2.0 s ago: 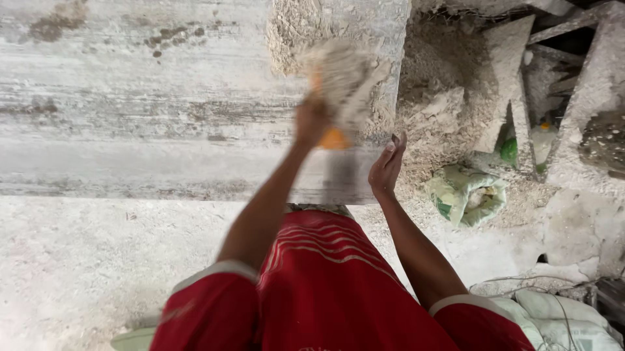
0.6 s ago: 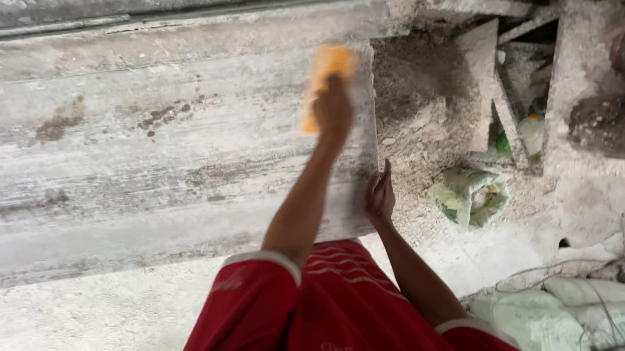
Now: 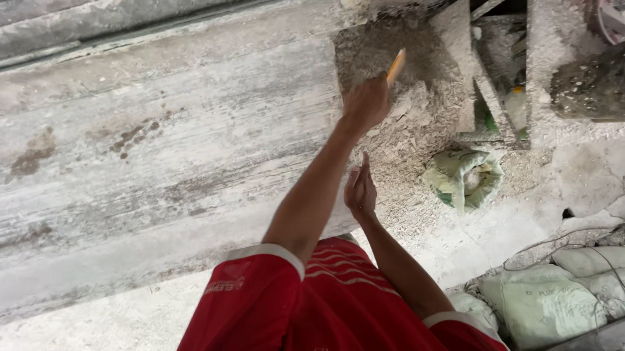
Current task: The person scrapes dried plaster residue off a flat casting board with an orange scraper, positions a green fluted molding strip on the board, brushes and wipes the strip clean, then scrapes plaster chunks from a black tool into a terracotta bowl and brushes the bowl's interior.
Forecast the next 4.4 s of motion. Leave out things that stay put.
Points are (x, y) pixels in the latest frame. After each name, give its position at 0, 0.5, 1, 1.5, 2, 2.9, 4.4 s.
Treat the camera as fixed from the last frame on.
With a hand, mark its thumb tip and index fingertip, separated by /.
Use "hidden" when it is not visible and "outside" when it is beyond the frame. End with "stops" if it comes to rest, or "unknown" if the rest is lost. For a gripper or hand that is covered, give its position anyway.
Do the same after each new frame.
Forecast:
orange plastic scraper: (395, 66) (346, 169) (232, 218) outside outside outside outside
left hand: (387, 87)/(381, 78) (343, 163)/(342, 161) (226, 207)/(230, 208) outside outside outside outside
right hand: (355, 164)/(368, 148) (376, 172)/(392, 152) (374, 200)/(393, 185) (99, 319)/(109, 314) (30, 344)/(37, 336) outside outside

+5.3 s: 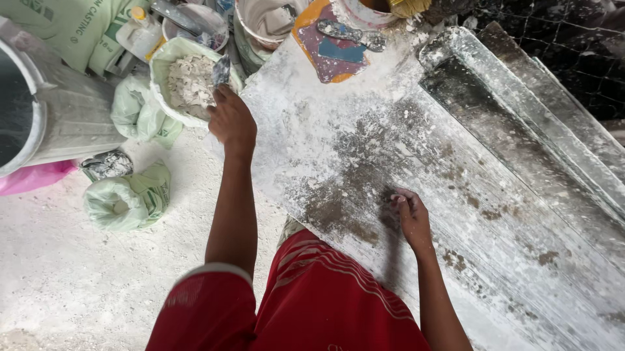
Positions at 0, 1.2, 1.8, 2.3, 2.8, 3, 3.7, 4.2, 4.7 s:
purple-handled putty knife: (221, 82) (336, 48) stops
dark green fluted molding strip: (537, 166) (565, 210) (510, 238) (468, 285) (452, 311) (454, 312) (475, 333) stops
left hand: (244, 110)/(224, 86) (462, 103)/(488, 81) (393, 163)/(401, 162) (320, 229)/(322, 223) (316, 232)/(317, 228) (340, 251)/(338, 247) (319, 212)/(299, 205) (327, 222)/(304, 218) (329, 219)/(311, 217)
right hand: (401, 199)/(398, 191) (430, 254)/(414, 258) (521, 320)/(508, 303) (535, 345)/(517, 328) outside/(480, 339) outside (465, 339)/outside (466, 343)/outside (470, 340)/(486, 348)

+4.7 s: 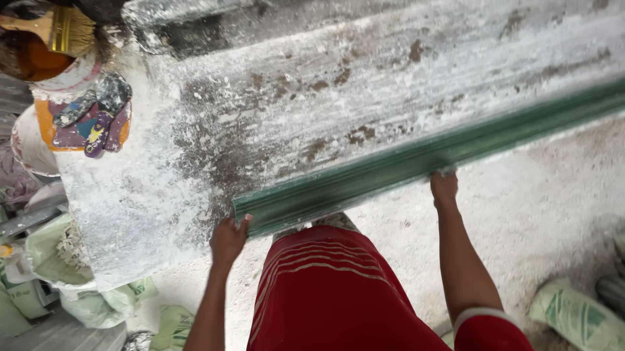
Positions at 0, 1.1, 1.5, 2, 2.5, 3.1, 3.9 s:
dark green fluted molding strip: (439, 153) (433, 170) stops
olive green fluted molding strip: (254, 20) (394, 36) (432, 71) (437, 83) (453, 74) (422, 79) (434, 74)
left hand: (249, 216)/(239, 229) (291, 69)/(293, 67) (303, 150)/(302, 147) (310, 147)/(305, 144) (324, 147)/(315, 133) (213, 134)/(202, 145) (348, 128)/(350, 104)
right hand: (433, 165)/(450, 157) (467, 51)/(453, 60) (486, 56)/(480, 73) (483, 77)/(467, 88) (476, 80)/(462, 100) (459, 89)/(476, 81) (390, 81)/(392, 73)

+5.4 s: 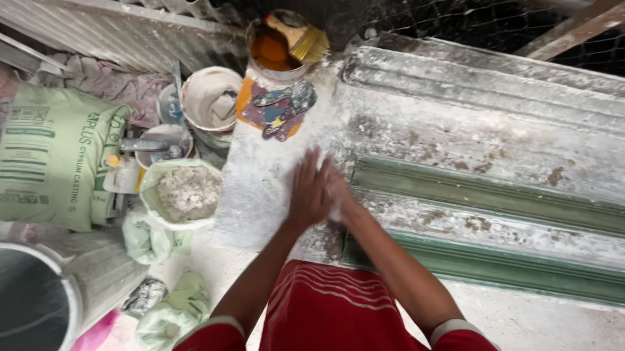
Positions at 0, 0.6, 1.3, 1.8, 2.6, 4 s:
wooden-handled paintbrush: (296, 38) (301, 42) (279, 19) (260, 32) (422, 262) outside
left hand: (329, 181)/(320, 155) (307, 23)/(305, 30) (285, 25)/(282, 12) (270, 36)/(265, 25) (416, 275)/(439, 276) outside
right hand: (323, 177)/(315, 169) (306, 184)/(306, 194) (322, 181)/(317, 172) (331, 186)/(326, 181) (448, 310)/(448, 299) outside

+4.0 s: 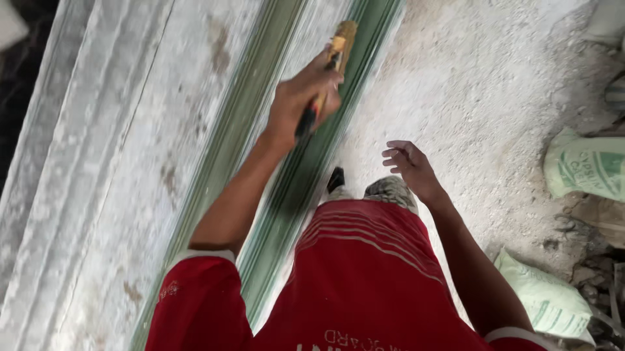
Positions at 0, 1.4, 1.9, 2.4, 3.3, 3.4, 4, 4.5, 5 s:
wooden-handled paintbrush: (328, 73) outside outside outside outside outside outside outside outside
left hand: (338, 92)/(343, 77) outside outside outside outside outside outside outside outside
right hand: (395, 154)/(388, 147) outside outside outside (304, 232)/(298, 229) (305, 261)/(301, 255) outside outside outside/(243, 350)

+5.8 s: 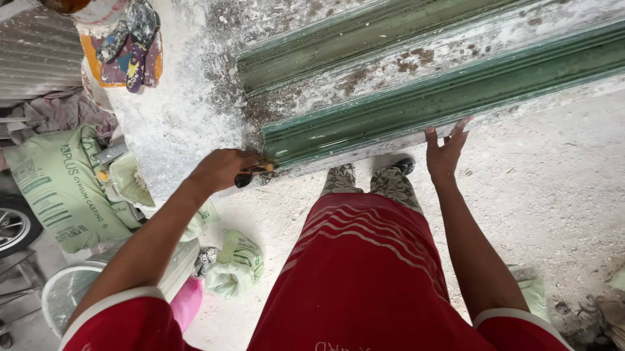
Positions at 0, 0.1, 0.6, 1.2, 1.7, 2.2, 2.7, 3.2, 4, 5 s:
wooden-handled paintbrush: (260, 170) (261, 168) (493, 99) outside outside outside outside outside outside (447, 64)
left hand: (250, 174)/(265, 164) (252, 172)/(269, 162) (481, 111)/(486, 98) outside outside outside outside outside outside (453, 70)/(437, 69)
right hand: (427, 125)/(474, 113) (426, 128)/(472, 115) (469, 144)/(493, 124) outside outside outside outside outside outside (543, 31)/(529, 27)

